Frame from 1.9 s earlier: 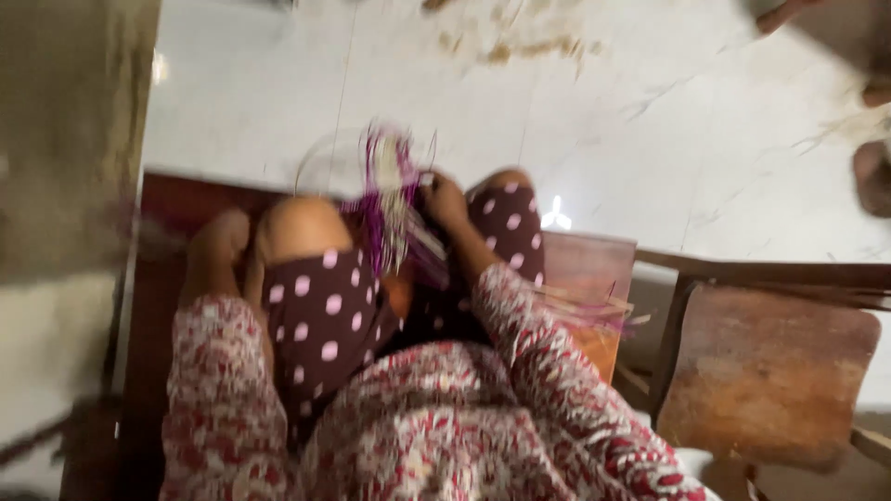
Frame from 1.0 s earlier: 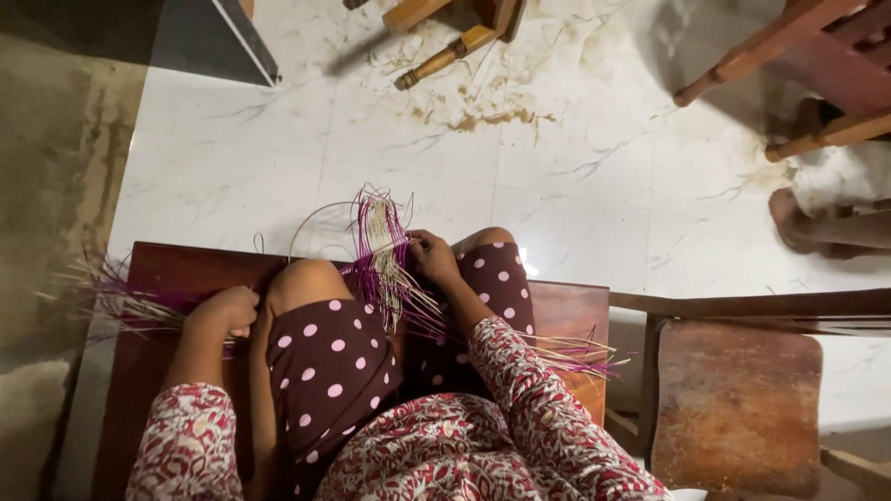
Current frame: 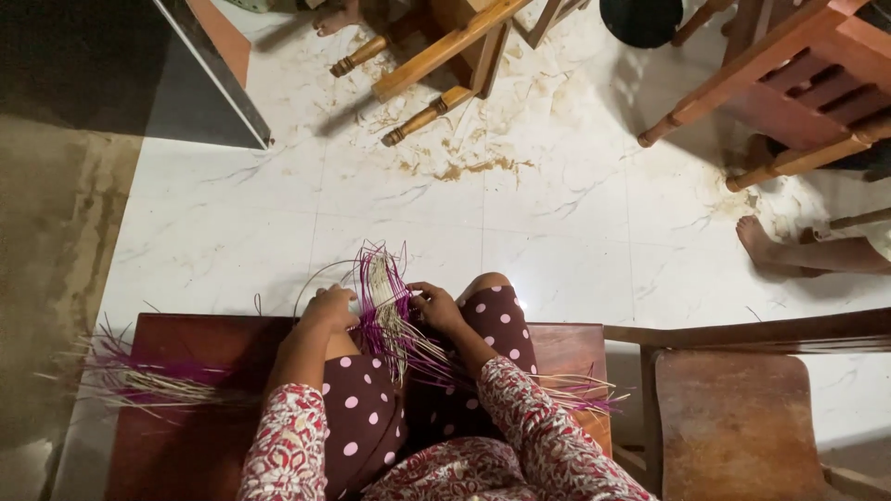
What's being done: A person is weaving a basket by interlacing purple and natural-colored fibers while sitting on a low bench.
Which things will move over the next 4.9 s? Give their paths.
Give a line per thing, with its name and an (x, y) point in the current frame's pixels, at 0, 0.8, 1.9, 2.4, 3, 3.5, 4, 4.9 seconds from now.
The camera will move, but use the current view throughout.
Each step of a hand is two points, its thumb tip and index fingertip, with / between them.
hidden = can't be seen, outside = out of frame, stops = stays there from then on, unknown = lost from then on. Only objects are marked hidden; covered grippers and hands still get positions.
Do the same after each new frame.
left hand: (357, 322)/(355, 301) (363, 326)/(365, 321) (369, 312)/(367, 317) (369, 315)/(368, 319) (370, 315)/(370, 318) (363, 309)/(361, 316) (273, 348)/(276, 341) (266, 353)/(270, 357)

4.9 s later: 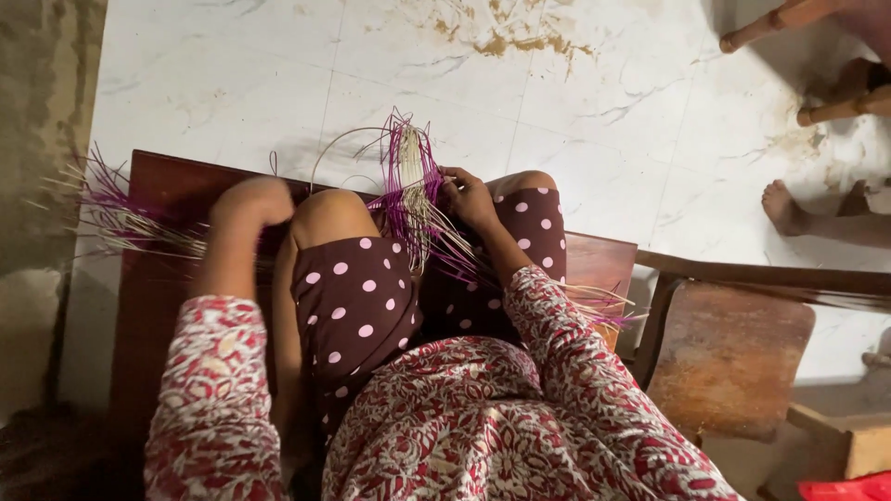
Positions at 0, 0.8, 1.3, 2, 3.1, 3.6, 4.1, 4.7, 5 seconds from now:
partly woven purple and natural fiber basket: (411, 195) (414, 195) (405, 185) (409, 182) (409, 176) (408, 168) (412, 178) stops
left hand: (279, 211)/(282, 216) (387, 199)/(385, 195) (385, 197)/(387, 192) (368, 187)/(384, 181) (377, 191)/(374, 181) (370, 189)/(370, 183) (370, 184)/(377, 186) (373, 190)/(386, 195) (373, 190)/(386, 195)
right hand: (443, 187)/(436, 173) (447, 187)/(442, 174) (405, 181)/(399, 177) (383, 195)/(386, 195) (383, 179)/(390, 185) (385, 175)/(388, 178) (371, 193)/(374, 192) (376, 222)/(385, 222) (371, 223)/(380, 223)

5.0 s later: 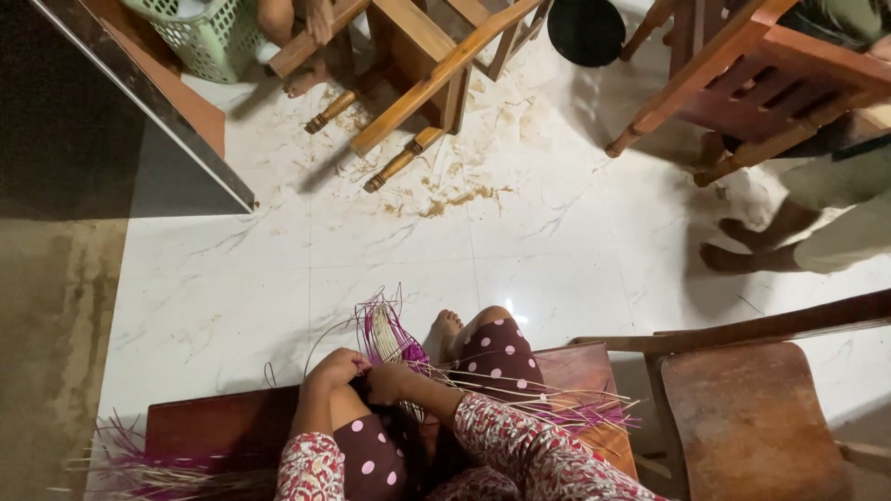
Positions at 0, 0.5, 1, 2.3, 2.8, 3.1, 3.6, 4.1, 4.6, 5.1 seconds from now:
right hand: (365, 402)/(374, 397) (368, 392)/(377, 395) (368, 378)/(378, 376) (362, 355)/(372, 357) (366, 381)/(379, 375) (369, 380)/(382, 374) (378, 367)/(390, 369) (378, 354)/(380, 362) (376, 357)/(383, 356) (361, 383)/(382, 379)

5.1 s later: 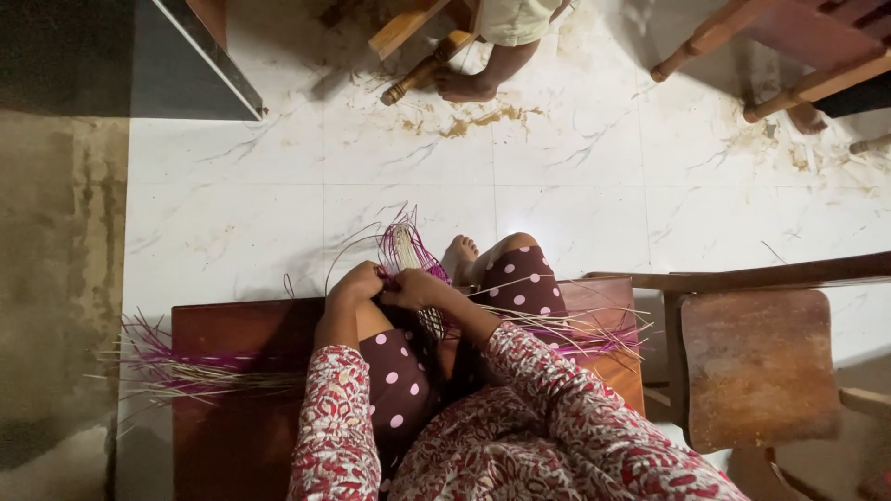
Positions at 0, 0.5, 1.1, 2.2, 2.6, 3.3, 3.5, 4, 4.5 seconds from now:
left hand: (378, 286)/(381, 290) (380, 286)/(380, 289) (391, 283)/(390, 286) (392, 285)/(392, 285) (381, 285)/(384, 290) (386, 284)/(383, 284) (388, 286)/(387, 287) (400, 283)/(394, 288) (394, 280)/(390, 289)
right hand: (377, 301)/(398, 299) (403, 290)/(408, 288) (397, 286)/(405, 291) (395, 276)/(401, 273) (383, 299)/(400, 298) (384, 273)/(392, 275) (399, 276)/(408, 276) (400, 273)/(405, 266) (400, 290)/(411, 292)

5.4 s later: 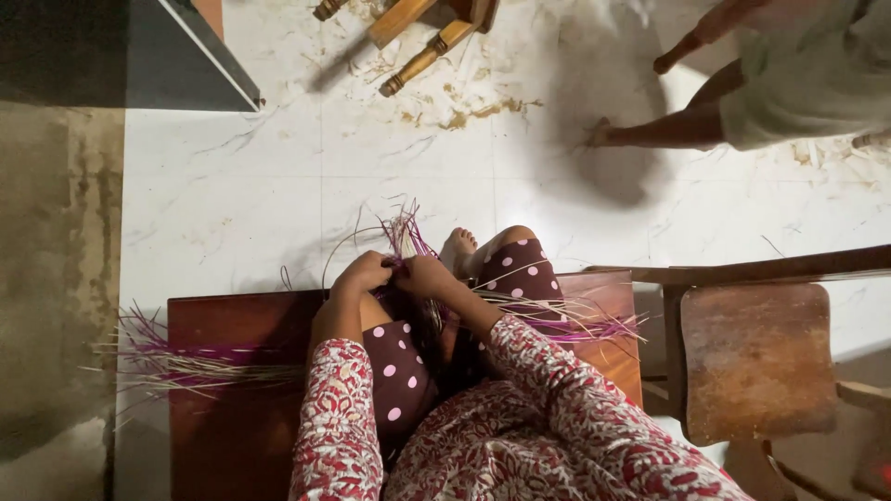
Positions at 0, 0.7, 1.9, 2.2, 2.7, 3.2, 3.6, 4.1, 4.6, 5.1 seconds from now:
right hand: (397, 284)/(406, 279) (405, 268)/(412, 276) (406, 274)/(411, 274) (406, 277)/(409, 276) (406, 273)/(409, 276) (400, 273)/(404, 276) (384, 263)/(393, 261) (399, 259)/(403, 257) (390, 282)/(403, 283) (407, 271)/(408, 275)

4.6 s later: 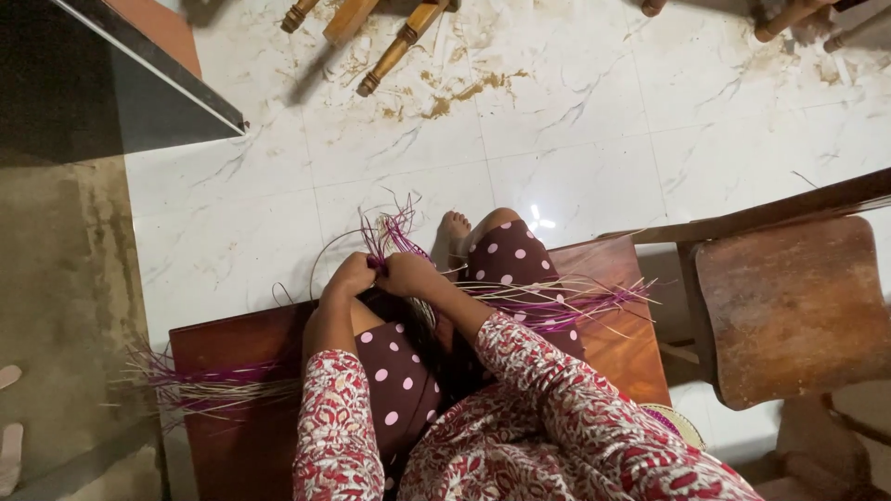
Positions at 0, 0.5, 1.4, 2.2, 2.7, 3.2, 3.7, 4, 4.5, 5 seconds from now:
right hand: (375, 282)/(392, 281) (396, 269)/(398, 272) (399, 269)/(400, 271) (403, 269)/(404, 272) (402, 268)/(404, 270) (395, 260)/(403, 267) (396, 261)/(402, 259) (389, 255)/(398, 251) (382, 279)/(400, 279) (402, 268)/(408, 268)

